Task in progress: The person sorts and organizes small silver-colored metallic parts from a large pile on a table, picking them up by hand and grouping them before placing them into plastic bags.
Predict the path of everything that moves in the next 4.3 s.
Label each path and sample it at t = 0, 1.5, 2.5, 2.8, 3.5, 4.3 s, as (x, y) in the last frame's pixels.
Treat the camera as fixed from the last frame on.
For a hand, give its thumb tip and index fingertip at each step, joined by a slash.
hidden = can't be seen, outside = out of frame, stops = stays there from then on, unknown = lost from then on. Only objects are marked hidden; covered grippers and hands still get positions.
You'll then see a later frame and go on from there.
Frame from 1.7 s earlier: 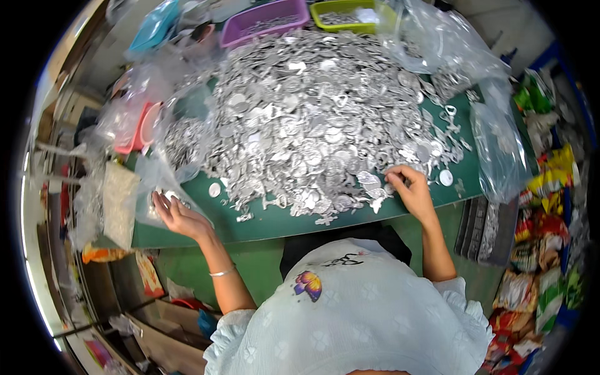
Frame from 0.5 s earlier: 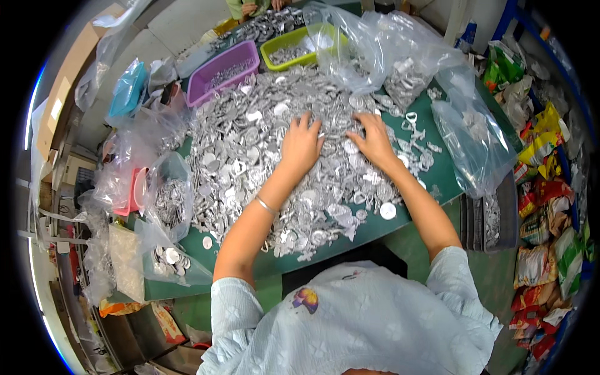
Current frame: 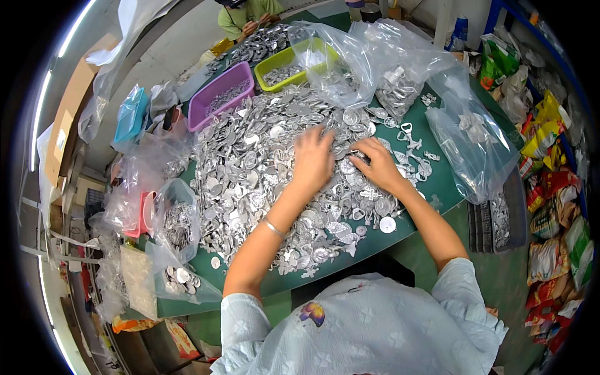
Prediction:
handful of round silver metal discs: hidden hidden (300, 141) (291, 172) (293, 169) (296, 165)
small stack of round silver metal discs: hidden hidden (359, 117) (380, 121) (372, 138) (362, 158)
left hand: (332, 153)/(334, 132) (322, 153)/(318, 143) (300, 141)/(301, 132) (292, 153)/(302, 150) (307, 157)/(309, 152) (290, 152)/(291, 139)
right hand: (355, 158)/(355, 149) (357, 132)/(364, 128) (355, 124)/(364, 111) (381, 107)/(378, 112) (347, 128)/(349, 124) (363, 163)/(364, 149)

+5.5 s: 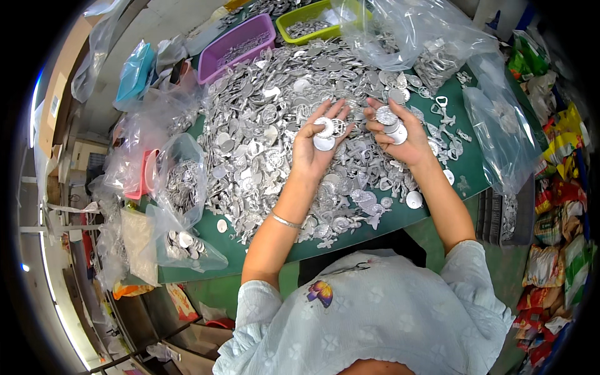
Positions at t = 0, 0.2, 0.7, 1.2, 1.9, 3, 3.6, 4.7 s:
handful of round silver metal discs: (326, 133) (322, 131) (297, 125) (322, 145) (355, 174) (364, 180) (363, 164) hidden
left hand: (324, 129)/(330, 100) (321, 127)/(323, 98) (299, 109)/(305, 88) (310, 98)/(310, 93) (344, 156)/(363, 149) (359, 163)/(366, 148) (347, 139)/(365, 131) (318, 74)/(319, 64)
right hand: (390, 99)/(367, 101) (385, 103)/(361, 105) (375, 113)/(366, 112) (343, 111)/(347, 107) (348, 169)/(343, 154) (374, 91)/(378, 81) (364, 104)/(366, 96) (355, 81)/(345, 68)

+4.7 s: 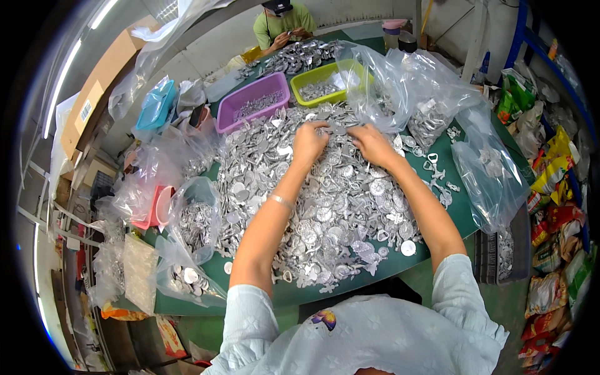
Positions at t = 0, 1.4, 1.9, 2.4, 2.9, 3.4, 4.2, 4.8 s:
handful of round silver metal discs: hidden (324, 194) (322, 239) (189, 279) stops
left hand: (326, 137)/(327, 127) (308, 175)/(325, 170) (309, 239)/(315, 222) (172, 276)/(174, 268) (297, 214)/(288, 196) (289, 197)/(289, 179) (278, 204)/(275, 189) (293, 219)/(294, 204)
right hand: (357, 143)/(349, 131) (338, 155)/(337, 159) (339, 233)/(334, 217) (342, 245)/(340, 242) (346, 200)/(345, 196) (327, 170)/(333, 160) (332, 155)/(336, 153) (288, 174)/(288, 161)

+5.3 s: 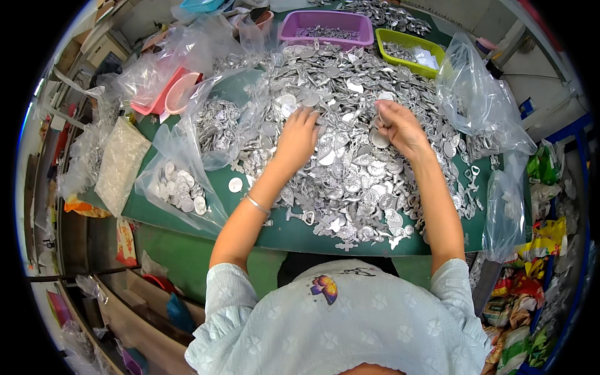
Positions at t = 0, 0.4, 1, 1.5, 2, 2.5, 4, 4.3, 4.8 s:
handful of round silver metal discs: (381, 134) (374, 121) (363, 101) (371, 125) (381, 151) (349, 129) hidden hidden (284, 167)
left hand: (316, 129)/(317, 114) (303, 140)/(312, 126) (299, 93)/(301, 87) (305, 102)/(304, 101) (299, 91)/(300, 95) (345, 124)/(347, 123) (278, 138)/(268, 126) (275, 124)/(265, 124) (271, 150)/(281, 151)
right hand: (379, 108)/(373, 102) (308, 105)/(322, 97) (360, 89)/(353, 85) (356, 106)/(349, 107) (375, 130)/(365, 127) (354, 118)/(352, 117) (316, 108)/(320, 101) (298, 95)/(305, 93) (303, 94)/(310, 94)

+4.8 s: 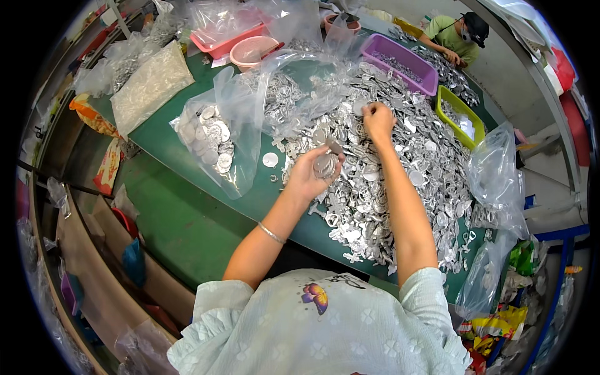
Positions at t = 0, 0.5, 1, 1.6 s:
handful of round silver metal discs: (326, 164) hidden hidden (304, 167)
left hand: (322, 144)/(330, 149) (312, 144)/(309, 131) (322, 144)/(317, 131) (317, 142)/(309, 135)
right hand: (363, 109)/(367, 112) (350, 129)/(360, 124) (396, 123)/(397, 121) (358, 128)/(365, 127)

